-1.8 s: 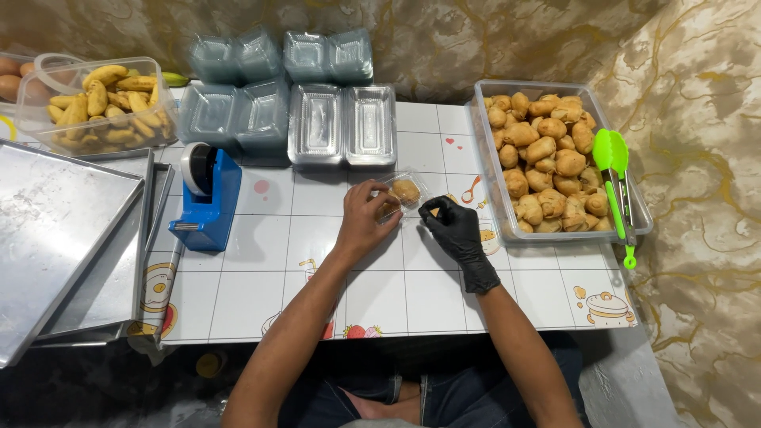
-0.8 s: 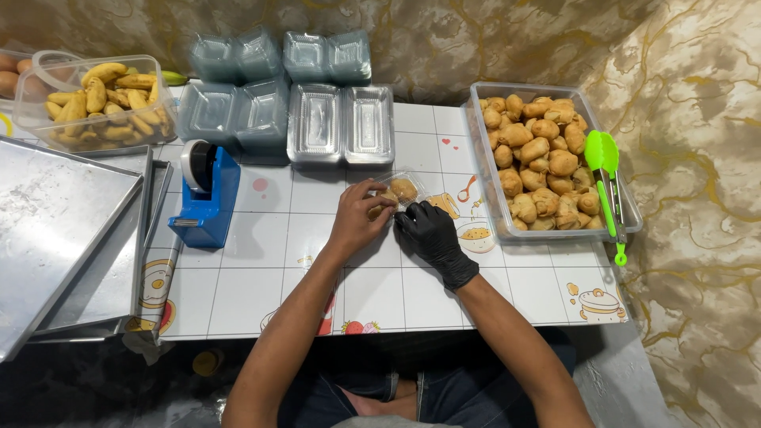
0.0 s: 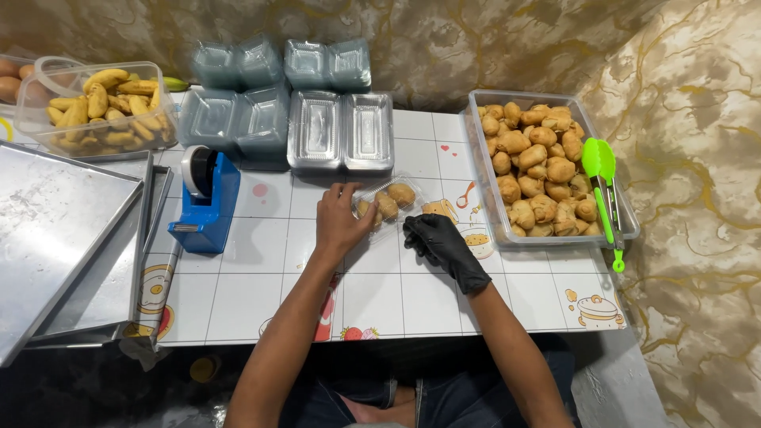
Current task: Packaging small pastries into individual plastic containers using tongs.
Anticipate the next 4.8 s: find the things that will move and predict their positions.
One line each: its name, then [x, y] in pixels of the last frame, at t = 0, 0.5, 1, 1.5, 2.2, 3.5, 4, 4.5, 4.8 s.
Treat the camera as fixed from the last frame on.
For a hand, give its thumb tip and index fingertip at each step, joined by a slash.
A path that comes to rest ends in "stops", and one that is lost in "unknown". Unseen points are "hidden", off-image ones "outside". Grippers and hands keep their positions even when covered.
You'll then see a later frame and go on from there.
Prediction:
clear plastic container of three pastries: [385, 204] [403, 213] [419, 210] [420, 196] [404, 122] stops
left hand: [375, 206]/[361, 187] [395, 221]/[377, 199] [413, 238]/[399, 204] [378, 197]/[368, 183] [380, 198]/[375, 195] [343, 172]/[347, 149] [322, 169]/[328, 155] [317, 167]/[325, 153] [316, 159]/[317, 145]
right hand: [407, 221]/[406, 232] [423, 215]/[420, 223] [444, 203]/[445, 203] [421, 230]/[417, 211] [405, 149]/[400, 128] [392, 199]/[404, 182] stops

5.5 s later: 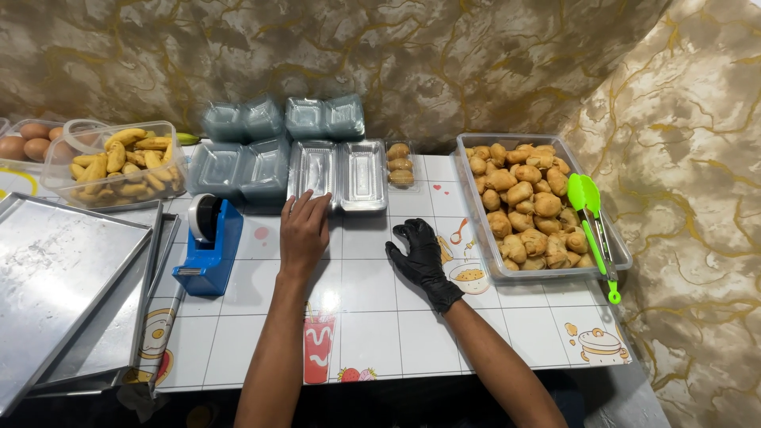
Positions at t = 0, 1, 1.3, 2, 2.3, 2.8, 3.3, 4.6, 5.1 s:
clear plastic clamshell container: [338, 174] [338, 174] [338, 174] [337, 172] [339, 175] [370, 217] [402, 270] [407, 262] [407, 262]
left hand: [324, 214]/[331, 196] [315, 212]/[327, 196] [316, 210]/[325, 196] [310, 209]/[318, 199] [314, 210]/[316, 207] [348, 239]/[352, 243] [380, 287]/[368, 269] [398, 281]/[379, 248] [399, 276]/[383, 250]
right hand: [388, 245]/[396, 227] [386, 247]/[394, 229] [385, 247]/[395, 227] [385, 247]/[394, 228] [386, 248]/[395, 229] [415, 232]/[413, 217] [439, 220]/[427, 221] [581, 245]/[608, 233] [594, 252]/[600, 233]

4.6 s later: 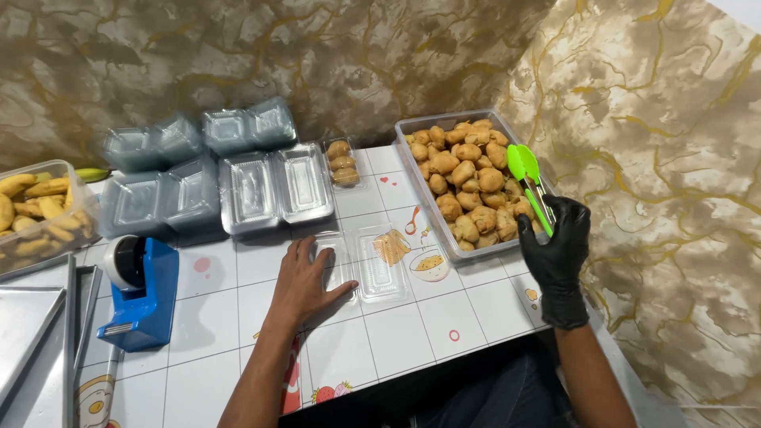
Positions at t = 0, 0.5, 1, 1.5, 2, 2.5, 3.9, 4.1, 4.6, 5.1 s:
green-tipped metal tongs: [542, 208] [544, 200] [561, 193] [601, 213] [614, 228] [595, 258] [562, 252] [573, 247] [481, 255] [445, 249]
round golden pastry: hidden hidden hidden hidden hidden hidden [498, 231] [508, 227] [395, 267] [368, 284]
left hand: [355, 285]/[330, 253] [355, 279]/[335, 254] [355, 277]/[336, 253] [355, 276]/[336, 254] [354, 275]/[336, 254] [354, 275]/[336, 256] [356, 276]/[338, 259] [355, 277]/[338, 258] [340, 280]/[327, 245] [338, 277]/[329, 244]
right hand: [523, 216]/[546, 200] [538, 216]/[541, 197] [556, 197]/[566, 193] [587, 226]/[591, 209] [597, 233]/[609, 228] [546, 259]/[554, 255] [542, 241]/[533, 225] [544, 246]/[550, 226] [466, 266]/[457, 256] [427, 266]/[416, 265]

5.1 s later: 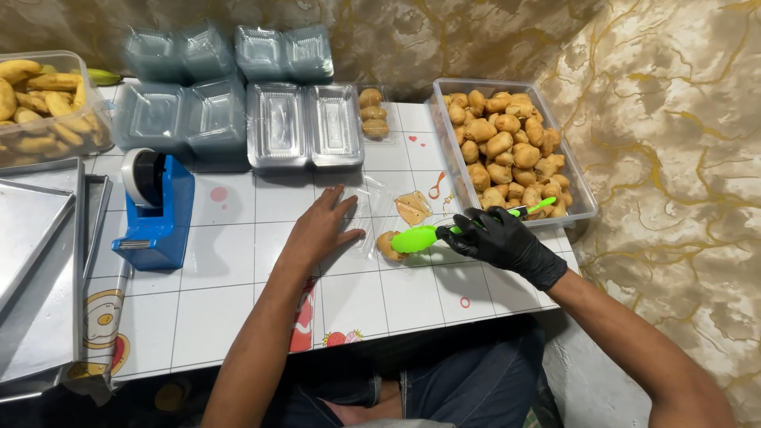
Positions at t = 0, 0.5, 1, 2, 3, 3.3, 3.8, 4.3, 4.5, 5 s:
green-tipped metal tongs: [473, 224] [475, 217] [480, 222] [517, 215] [603, 218] [611, 173] [543, 104] [515, 126] [510, 138] [529, 149]
right hand: [459, 237]/[447, 234] [470, 225]/[468, 219] [463, 224]/[454, 207] [509, 202]/[508, 201] [579, 223]/[576, 204] [569, 174]/[574, 177] [498, 121]/[519, 95] [487, 142]/[492, 129] [491, 149]/[494, 142] [501, 143]/[497, 136]

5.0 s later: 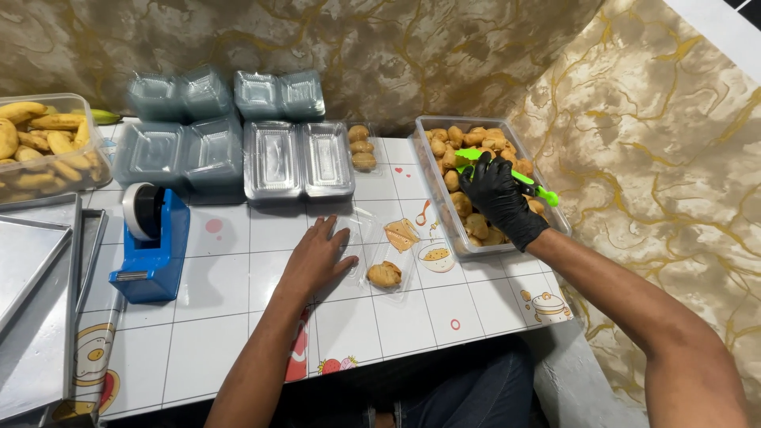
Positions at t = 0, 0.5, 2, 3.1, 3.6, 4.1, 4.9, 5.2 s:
green-tipped metal tongs: [504, 176] [522, 183] [443, 231] [459, 205] [469, 253] [464, 250] [476, 286] [486, 303]
round golden pastry: hidden [477, 159] [389, 269] stops
right hand: [478, 171]/[475, 164] [505, 167]/[499, 156] [428, 242]/[414, 234] [454, 211]/[443, 209] [451, 253]/[449, 244] [458, 259]/[448, 248] [462, 288]/[462, 279] [473, 288]/[475, 293]

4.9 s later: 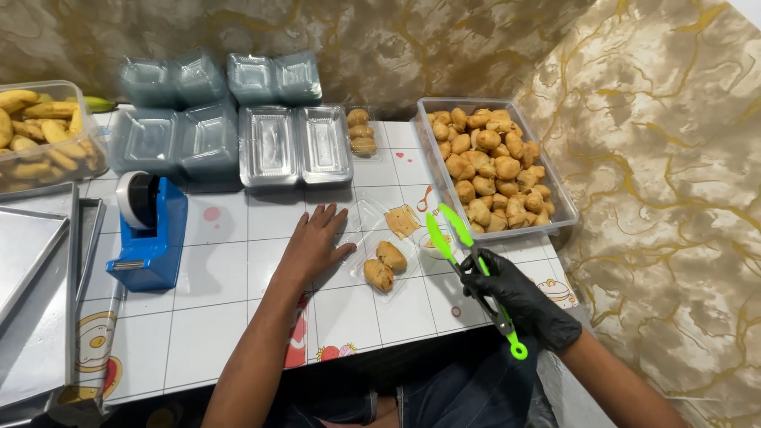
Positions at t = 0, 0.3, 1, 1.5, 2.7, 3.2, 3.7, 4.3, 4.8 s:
clear plastic clamshell container: [369, 239] [370, 239] [373, 239] [372, 238] [370, 237] [369, 238] [369, 238] [375, 241] [401, 247]
green-tipped metal tongs: [477, 276] [487, 293] [562, 133] [523, 125] [486, 217] [474, 220] [487, 208] [517, 193] [526, 176]
round golden pastry: [378, 275] [378, 275] [378, 275] [378, 275] [378, 275] [378, 275] [378, 275] [378, 275] [392, 258]
round golden pastry: [391, 257] [391, 257] [391, 257] [391, 257] [391, 257] [391, 257] [391, 257] [391, 257] [405, 244]
round golden pastry: hidden hidden hidden [469, 166] [414, 242] [402, 239] [401, 240] [401, 240] [407, 232]
left hand: [352, 248]/[346, 212] [354, 246]/[346, 212] [355, 246]/[346, 212] [353, 246]/[347, 211] [352, 243]/[344, 217] [350, 243]/[347, 220] [350, 244]/[345, 219] [354, 223]/[347, 185] [407, 282]/[411, 279]
right hand: [462, 278]/[462, 269] [474, 278]/[477, 283] [525, 137]/[535, 144] [493, 134]/[505, 138] [455, 211]/[468, 218] [447, 218]/[456, 224] [463, 199]/[472, 207] [511, 181]/[520, 170] [513, 159]/[522, 161]

